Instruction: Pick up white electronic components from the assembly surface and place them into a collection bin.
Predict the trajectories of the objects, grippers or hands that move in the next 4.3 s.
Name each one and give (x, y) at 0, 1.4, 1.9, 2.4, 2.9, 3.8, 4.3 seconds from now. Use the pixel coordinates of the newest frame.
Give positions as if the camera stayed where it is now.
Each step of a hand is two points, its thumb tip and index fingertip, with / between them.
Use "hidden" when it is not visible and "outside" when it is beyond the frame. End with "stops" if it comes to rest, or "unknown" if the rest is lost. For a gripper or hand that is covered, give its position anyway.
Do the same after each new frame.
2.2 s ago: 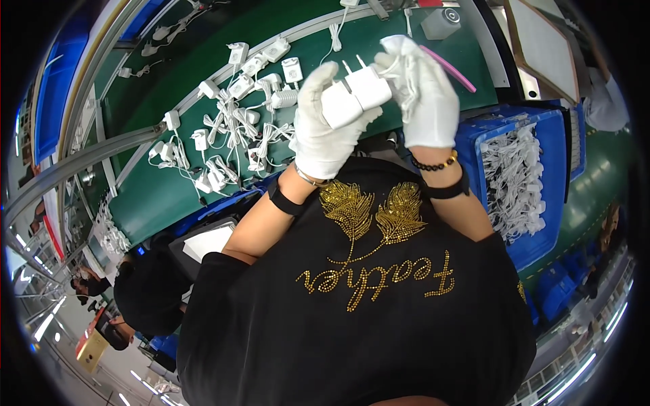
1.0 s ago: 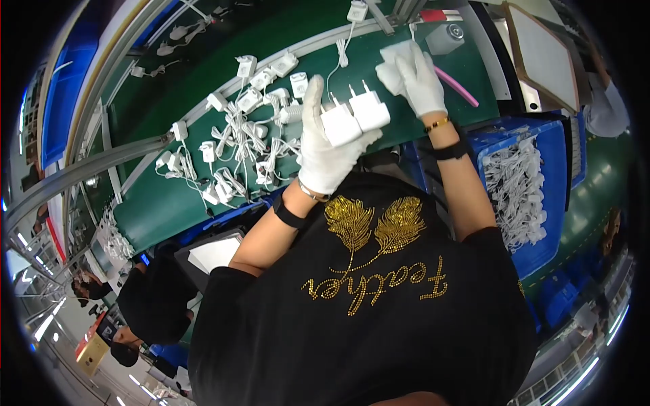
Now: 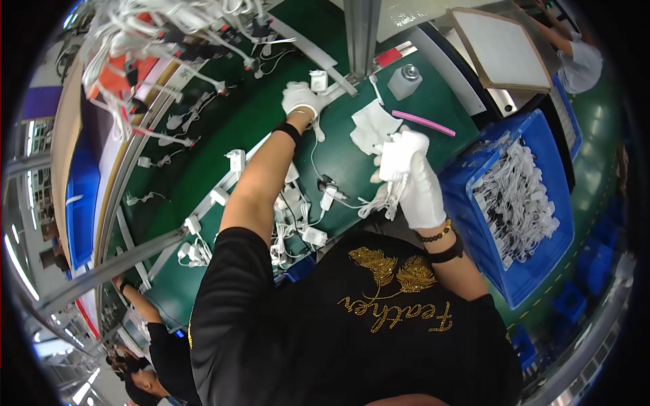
white power adapter: (394, 160) (467, 201) (576, 258) hidden hidden hidden hidden
white power adapter: (412, 145) (490, 177) (591, 252) hidden hidden hidden hidden
white power adapter: hidden hidden hidden (332, 156) (295, 183) (310, 206) (305, 212)
white power adapter: (319, 81) (319, 81) (319, 81) (319, 81) (306, 91) (335, 192) (327, 203)
left hand: (332, 89)/(307, 83) (325, 172)/(322, 168) (331, 168)/(325, 148) (352, 169)/(336, 151) (291, 197)/(282, 171) (334, 222)/(298, 190) (343, 219)/(300, 187)
right hand: (428, 152)/(396, 136) (519, 183)/(458, 170) (599, 263)/(594, 241) (541, 177)/(551, 191) (308, 98)/(311, 65) (343, 208)/(332, 155) (352, 200)/(337, 160)

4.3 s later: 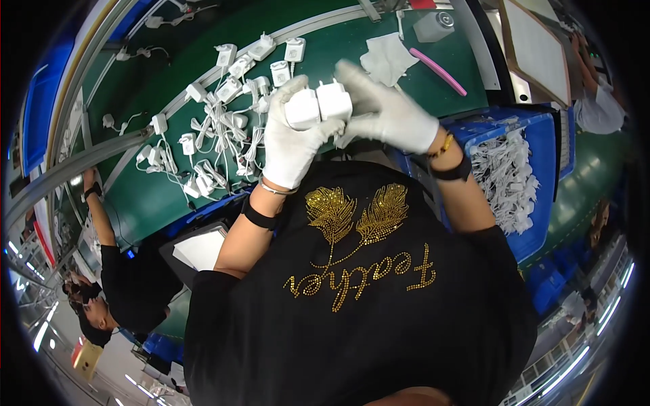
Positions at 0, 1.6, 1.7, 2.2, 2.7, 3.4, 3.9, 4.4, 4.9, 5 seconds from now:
white wiping cloth: (388, 58) (335, 82) (336, 83) (334, 80) (340, 78) (374, 59) stops
white power adapter: (302, 110) (310, 119) (312, 119) (313, 119) (312, 119) (303, 111) (367, 65) (415, 83) (425, 100) (444, 121)
white power adapter: (334, 101) hidden hidden hidden (335, 107) (348, 89) (393, 53) (438, 70) (452, 85) (468, 98)
white power adapter: hidden hidden hidden hidden hidden hidden hidden outside outside (262, 8)
left hand: (344, 128)/(303, 80) (353, 121)/(293, 77) (353, 122)/(294, 78) (337, 110)/(299, 72) (349, 120)/(285, 75) (333, 120)/(296, 80) (316, 10)/outside outside outside outside
right hand: (354, 114)/(350, 70) (336, 98)/(347, 61) (333, 101)/(343, 63) (342, 97)/(335, 63) (341, 95)/(337, 62) (340, 93)/(342, 70) (418, 54)/(372, 40) (462, 76)/(411, 42) (480, 94)/(426, 61) (498, 124)/(437, 104)

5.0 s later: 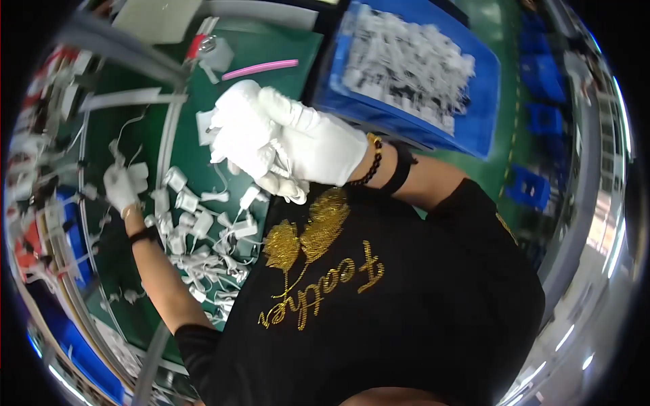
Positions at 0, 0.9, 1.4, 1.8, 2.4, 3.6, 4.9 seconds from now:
white wiping cloth: (206, 127) (206, 127) (206, 127) (206, 127) (206, 127) (206, 127) (177, 212)
white power adapter: hidden (208, 185) (202, 179) (159, 208) (184, 227) (210, 220) (204, 230)
white power adapter: (137, 176) (224, 171) (222, 169) (205, 152) (196, 192) (209, 204) hidden
left hand: (124, 165)/(124, 165) (250, 188)/(251, 181) (216, 168)/(202, 174) (181, 194)/(180, 193) (211, 225)/(167, 204) (246, 205)/(194, 196) (217, 206)/(174, 226)
right hand: (278, 87)/(236, 141) (394, 92)/(374, 88) (226, 179)/(213, 159) (206, 153)/(201, 134) (212, 205)/(178, 168) (215, 189)/(202, 183) (187, 219)/(176, 211)

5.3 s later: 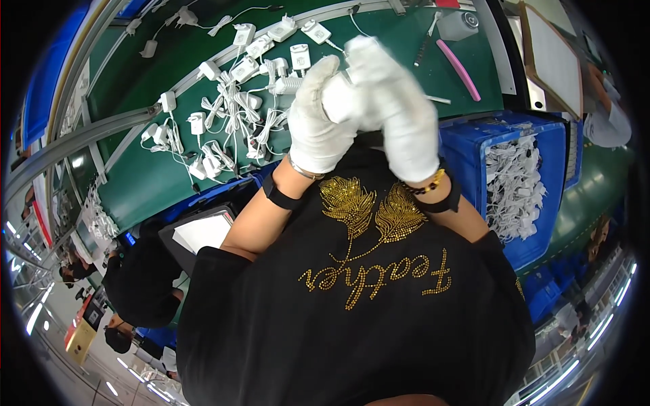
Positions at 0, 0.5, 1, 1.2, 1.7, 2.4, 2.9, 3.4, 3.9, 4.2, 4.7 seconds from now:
white wiping cloth: (364, 61) (356, 71) (395, 64) (420, 61) (395, 59) (414, 60) (399, 62) (466, 23) (489, 35) (484, 24) (401, 102)
white power adapter: (340, 99) (342, 104) (343, 99) (349, 95) (358, 104) (355, 105) (332, 102) (316, 90) (333, 88) (320, 96) (336, 110)
white power adapter: hidden hidden (377, 87) (384, 84) (390, 94) (392, 96) (370, 91) (348, 80) (369, 74) (362, 87) (379, 113)
left hand: (366, 97)/(333, 60) (371, 96)/(333, 52) (386, 109)/(323, 44) (386, 119)/(321, 43) (385, 133)/(344, 54) (384, 112)/(347, 44) (368, 109)/(320, 53) (358, 101)/(302, 54) (371, 102)/(317, 43) (363, 117)/(308, 48) (376, 147)/(341, 67)
right hand: (383, 74)/(375, 53) (349, 98)/(339, 70) (400, 57)/(393, 42) (424, 55)/(412, 34) (393, 70)/(380, 48) (411, 55)/(403, 39) (402, 60)/(398, 40) (457, 15)/(476, 8) (500, 35)/(493, 26) (471, 21)/(475, 9) (395, 149)/(366, 92)

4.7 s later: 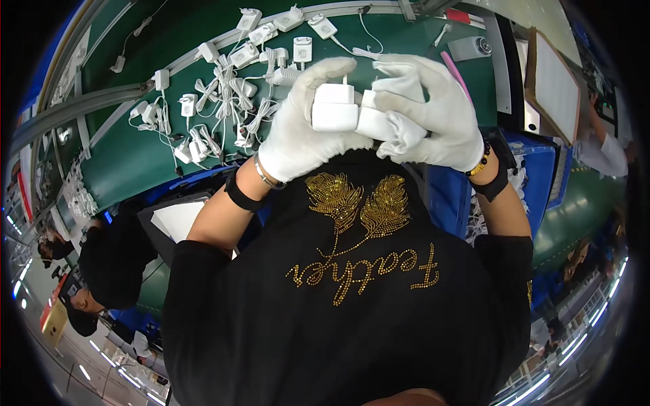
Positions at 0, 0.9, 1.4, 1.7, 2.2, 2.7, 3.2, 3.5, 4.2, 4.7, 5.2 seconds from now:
white wiping cloth: (402, 110) (434, 91) (393, 81) stops
pink nail file: (454, 73) (454, 73) (447, 65) (455, 60) (399, 174) (385, 197) (390, 199) (394, 203) (430, 157) (382, 187) (465, 109)
white power adapter: (335, 109) (339, 122) (316, 190) (334, 186) (333, 170) (332, 188) (329, 190) (331, 191) (320, 177) (326, 174) (311, 177)
white power adapter: (378, 118) (382, 129) (348, 209) (360, 213) (368, 199) (368, 204) (366, 202) (368, 203) (359, 185) (365, 177) (353, 173)
left hand: (370, 150)/(347, 67) (370, 160)/(348, 68) (326, 237)/(357, 178) (334, 236)/(360, 197) (345, 215)/(360, 179) (353, 218)/(362, 189) (354, 215)/(364, 193) (359, 214)/(364, 195) (348, 202)/(358, 182) (352, 197)/(352, 170) (349, 190)/(352, 167)
right hand: (390, 155)/(371, 96) (427, 106)/(412, 73) (437, 72)/(448, 61) (450, 68)/(458, 62) (404, 181)/(387, 138) (402, 201)/(381, 177) (410, 202)/(389, 178) (409, 205)/(389, 181) (430, 169)/(416, 134) (403, 192)/(380, 168) (465, 124)/(460, 93)

